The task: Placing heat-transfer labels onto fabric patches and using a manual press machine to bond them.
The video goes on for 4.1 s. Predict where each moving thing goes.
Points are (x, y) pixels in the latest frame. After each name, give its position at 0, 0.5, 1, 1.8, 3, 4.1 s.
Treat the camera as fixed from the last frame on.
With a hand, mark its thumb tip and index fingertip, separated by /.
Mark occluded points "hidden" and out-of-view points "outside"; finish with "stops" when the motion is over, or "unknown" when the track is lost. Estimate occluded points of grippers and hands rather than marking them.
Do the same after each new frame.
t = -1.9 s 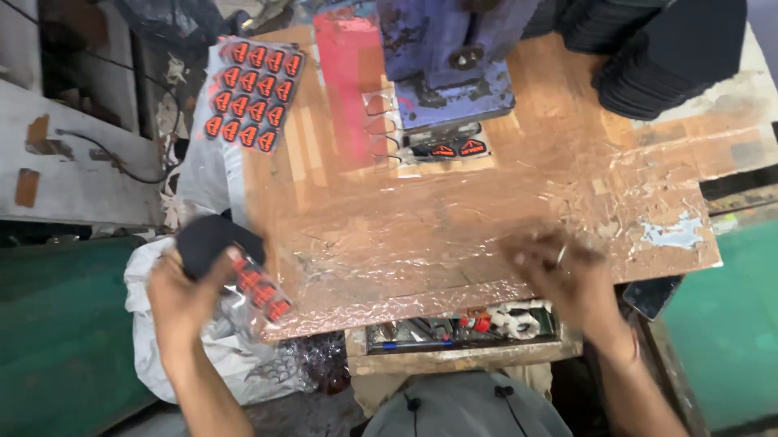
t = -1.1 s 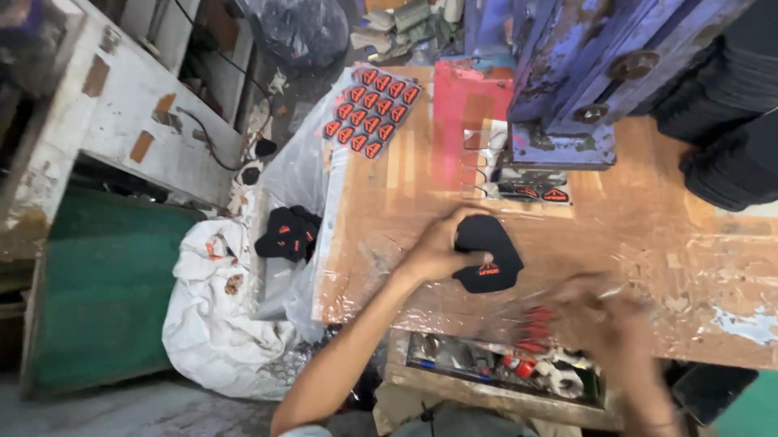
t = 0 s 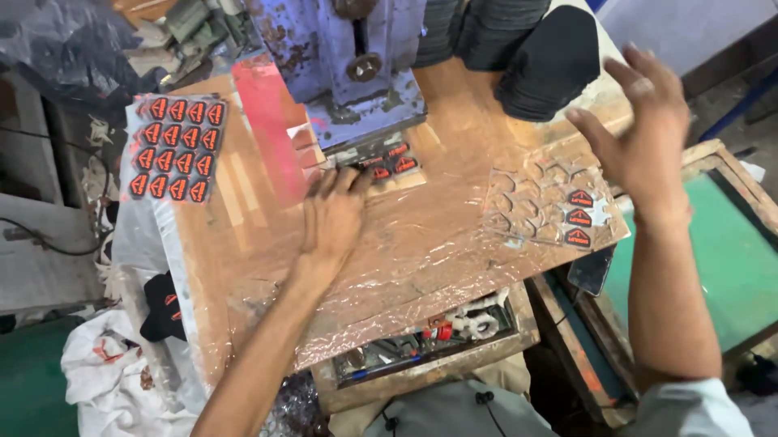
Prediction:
clear label sheet with one row of orange labels: (545, 206) (545, 206) (545, 206) (579, 215) (343, 193) (341, 192)
clear label sheet with two rows of orange labels: (362, 160) (200, 264) (208, 260) (208, 260) (208, 260) (195, 316)
black fabric patch: (368, 169) (194, 259) (204, 255) (204, 255) (204, 255) (166, 321)
black fabric patch: (562, 49) (448, 187) (368, 170) stops
left hand: (358, 200)/(368, 176) (235, 308)/(220, 282) (374, 215)/(351, 171) (373, 224)/(352, 184) (367, 223)/(352, 181) (212, 320)/(182, 302)
right hand: (575, 117)/(609, 75) (492, 235)/(483, 206) (395, 221)/(391, 167) (625, 235)/(636, 237) (398, 189)/(394, 167) (433, 281)/(423, 242)

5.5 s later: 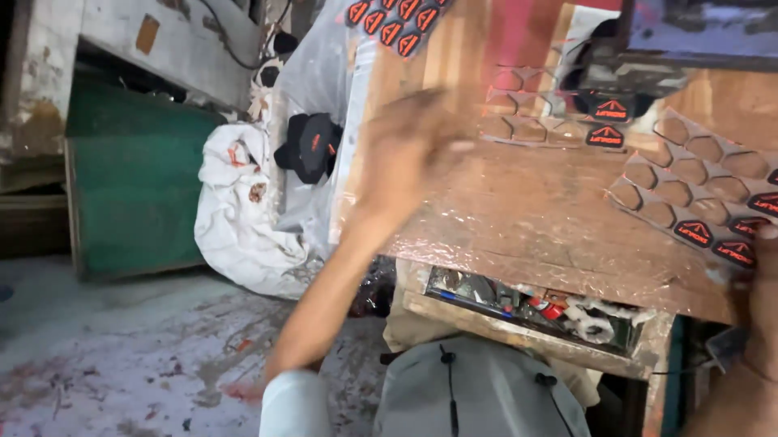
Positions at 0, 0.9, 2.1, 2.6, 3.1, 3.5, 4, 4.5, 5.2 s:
clear label sheet with one row of orange labels: (554, 107) (463, 160) (398, 137) (398, 137) (398, 137) (398, 137) (398, 137) (398, 137) (476, 224)
clear label sheet with two rows of orange labels: (695, 194) outside outside outside (569, 139) (596, 70) (588, 72) (601, 62) (575, 67)
black fabric patch: (598, 83) (483, 109) (424, 101) (424, 101) (424, 101) (424, 101) (424, 101) (424, 101) (513, 190)
left hand: (466, 145)/(448, 95) (468, 150)/(457, 68) (572, 155)/(583, 101) (570, 153)/(580, 102) (556, 159)/(583, 107) (572, 156)/(579, 99) (574, 159)/(583, 93) (561, 154)/(572, 96) (517, 165)/(502, 147)

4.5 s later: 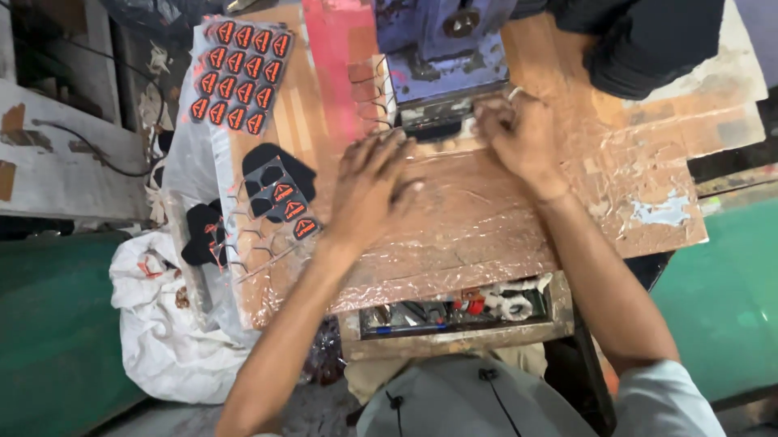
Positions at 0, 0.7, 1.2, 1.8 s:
clear label sheet with one row of orange labels: (267, 218) (370, 270) (465, 348) (569, 197)
clear label sheet with two rows of orange labels: (411, 109) (392, 119) stops
black fabric patch: (278, 180) (388, 230) (395, 231) (188, 259)
left hand: (414, 187)/(400, 141) (385, 207)/(369, 196) (398, 207)/(380, 197) (395, 216)/(386, 184)
right hand: (485, 118)/(487, 121) (409, 237)/(407, 214) (492, 323)/(478, 313) (643, 184)/(627, 189)

